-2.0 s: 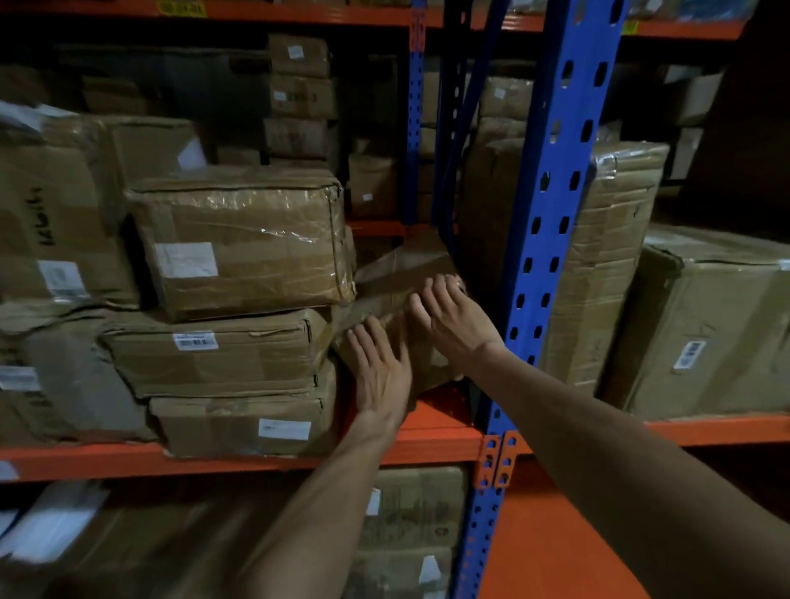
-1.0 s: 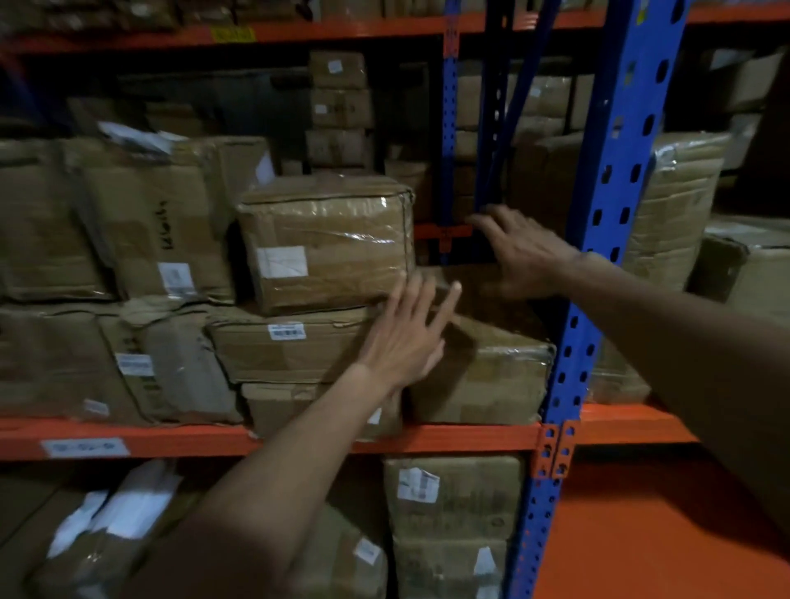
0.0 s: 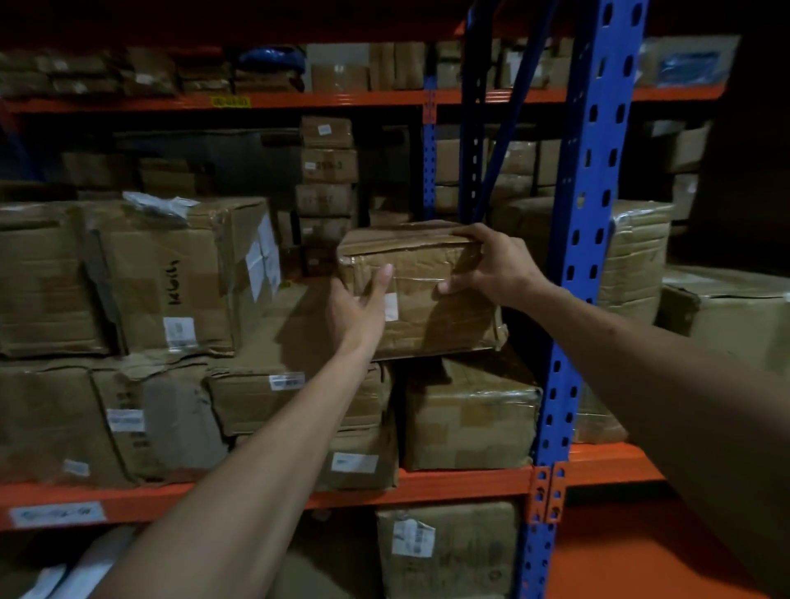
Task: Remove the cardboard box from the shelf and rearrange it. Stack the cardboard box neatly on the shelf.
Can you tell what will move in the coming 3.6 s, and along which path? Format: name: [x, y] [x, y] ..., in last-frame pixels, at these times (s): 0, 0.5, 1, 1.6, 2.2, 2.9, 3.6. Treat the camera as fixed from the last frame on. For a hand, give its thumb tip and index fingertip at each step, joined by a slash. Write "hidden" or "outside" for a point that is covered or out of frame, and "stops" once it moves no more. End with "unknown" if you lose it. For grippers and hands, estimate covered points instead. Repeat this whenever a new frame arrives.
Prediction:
glossy taped box with white label: [422, 294] [469, 330] [466, 347] [466, 347] [466, 347] [466, 347] hidden
cardboard box with black handwriting: [179, 278] [179, 278] [179, 278] [192, 278] [345, 199] [481, 240] hidden
left hand: [387, 268]/[338, 272] [443, 335]/[416, 281] [249, 300]/[117, 277] [235, 322]/[105, 296] [342, 267]/[291, 144] [448, 289]/[470, 185] [110, 310]/outside
right hand: [437, 289]/[454, 233] [493, 318]/[488, 289] [300, 272]/[233, 192] [193, 260]/[97, 264] [389, 239]/[322, 123] [503, 295]/[501, 182] [174, 274]/[80, 205]

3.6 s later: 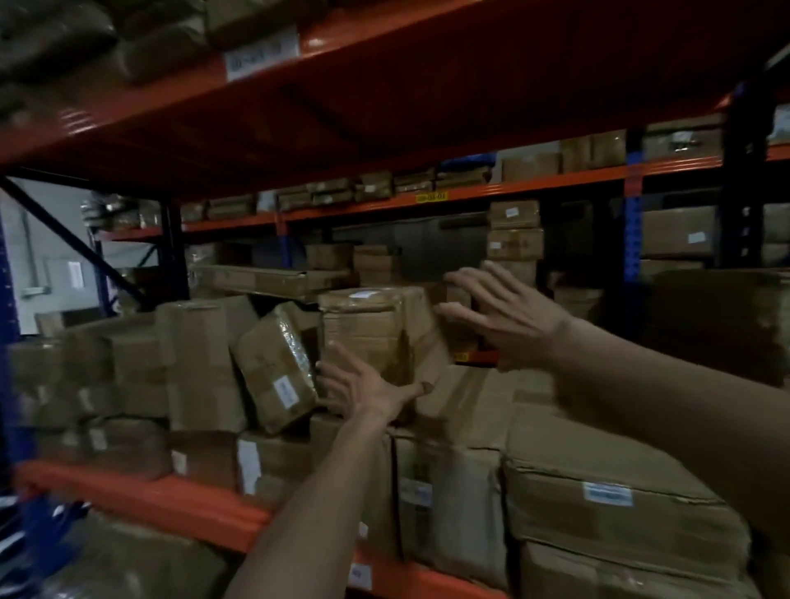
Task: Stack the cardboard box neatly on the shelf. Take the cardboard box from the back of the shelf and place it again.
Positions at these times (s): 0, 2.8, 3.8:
long flat cardboard box: [259, 282] [259, 282] [297, 279]
left hand: [429, 386]/[329, 345] [307, 326]/[257, 283] [285, 276]/[270, 266]
right hand: [491, 359]/[437, 297] [371, 343]/[419, 296] [312, 271]/[338, 261]

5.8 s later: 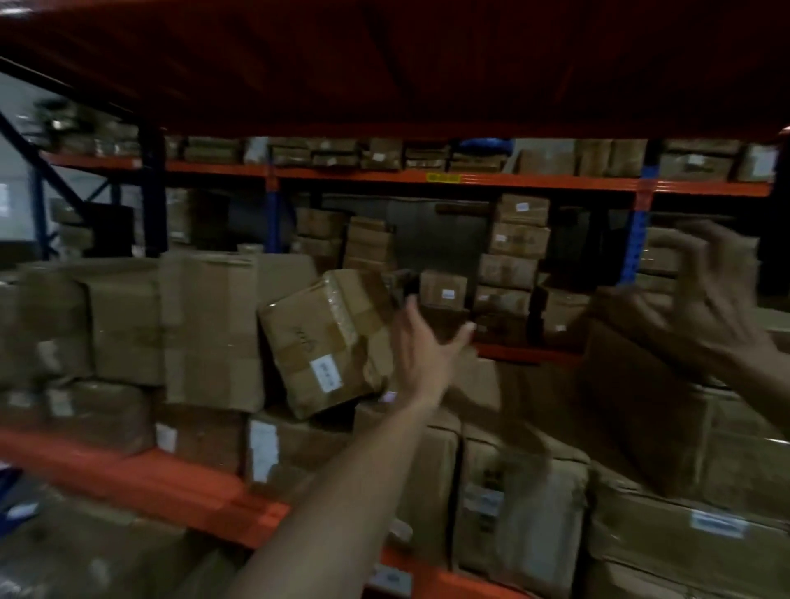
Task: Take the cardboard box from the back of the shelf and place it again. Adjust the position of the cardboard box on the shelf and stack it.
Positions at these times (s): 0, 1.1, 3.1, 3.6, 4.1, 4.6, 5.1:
taped box with barcode label and scribble: [331, 340] [334, 333] [463, 325] stops
large light brown cardboard box: [220, 330] [220, 330] [220, 330] [222, 329] [239, 338] [302, 335] [279, 350]
left hand: [479, 325]/[410, 294] [357, 380]/[290, 316] [241, 363]/[152, 333] unknown

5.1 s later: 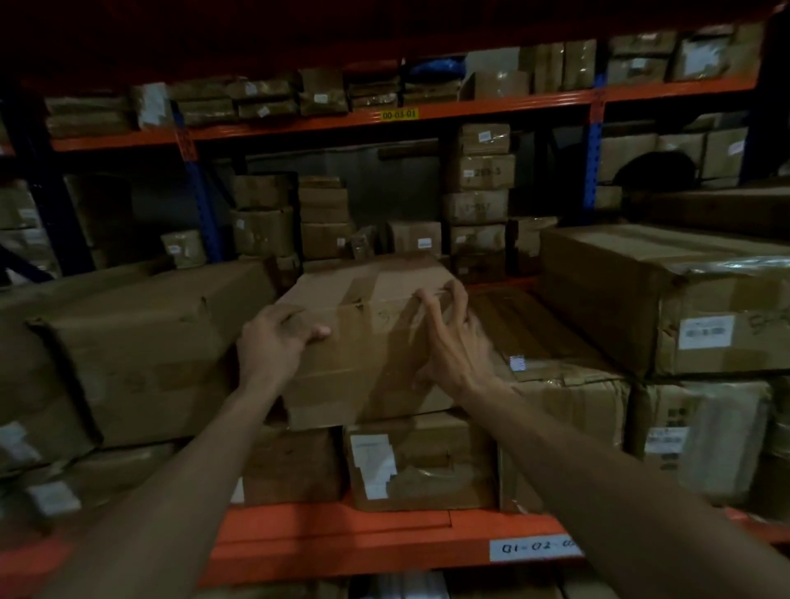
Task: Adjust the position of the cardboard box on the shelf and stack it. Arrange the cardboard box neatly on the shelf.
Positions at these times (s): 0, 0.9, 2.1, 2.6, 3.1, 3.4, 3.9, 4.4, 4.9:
large light brown cardboard box: [368, 346] [398, 340] [348, 328] stops
cardboard box marked 28: [154, 356] [154, 356] [201, 325] [239, 343] [220, 350] [213, 340] stops
narrow cardboard box with small label: [33, 393] [33, 393] [33, 393] [33, 393] [33, 393] [29, 362] [73, 353] [108, 388] [112, 414]
left hand: [330, 322]/[309, 310] [288, 340]/[208, 315] [168, 357]/[140, 305] [197, 358]/[203, 284] [166, 352]/[109, 271] [49, 399]/outside [77, 417]/outside [56, 460]/[61, 381] outside
right hand: [419, 379]/[419, 294] [386, 345]/[405, 275] [181, 316]/[245, 291] [249, 363]/[293, 366] [206, 276]/[212, 266] [64, 327]/[30, 276] [45, 351]/outside [88, 455]/[122, 385] outside

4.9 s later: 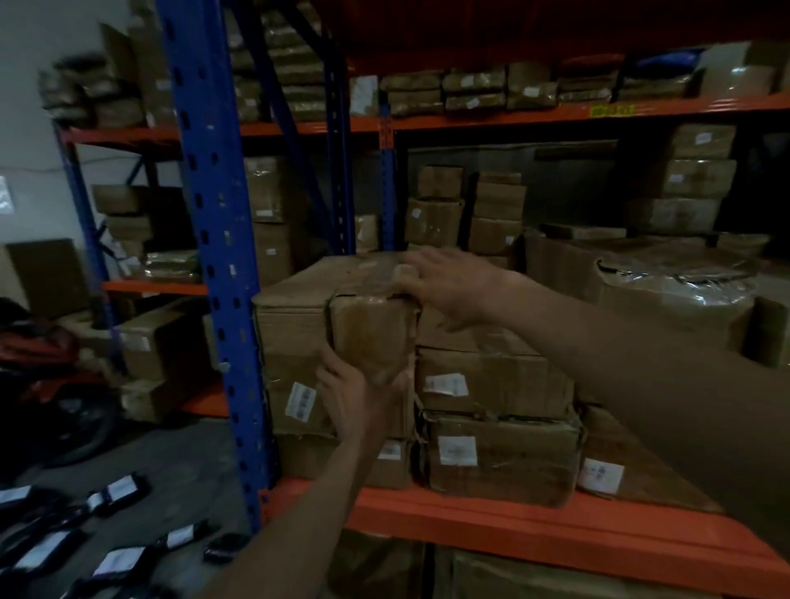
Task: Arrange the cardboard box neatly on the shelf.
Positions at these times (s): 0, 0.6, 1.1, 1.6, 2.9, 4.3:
narrow taped cardboard box with small label: [370, 343] [387, 338] [475, 231] [505, 301] [493, 302] [493, 302]
narrow cardboard box with barcode label: [294, 358] [294, 358] [294, 358] [294, 358] [336, 331] [348, 363]
left hand: [402, 369]/[320, 341] [426, 379]/[340, 329] [468, 292]/[456, 184] [478, 347]/[514, 268] [354, 407]/[309, 330] [336, 430]/[363, 360]
right hand: [449, 323]/[391, 278] [415, 308]/[345, 281] [535, 256]/[500, 156] [544, 355]/[556, 264] [380, 349]/[341, 284] [399, 418]/[404, 363]

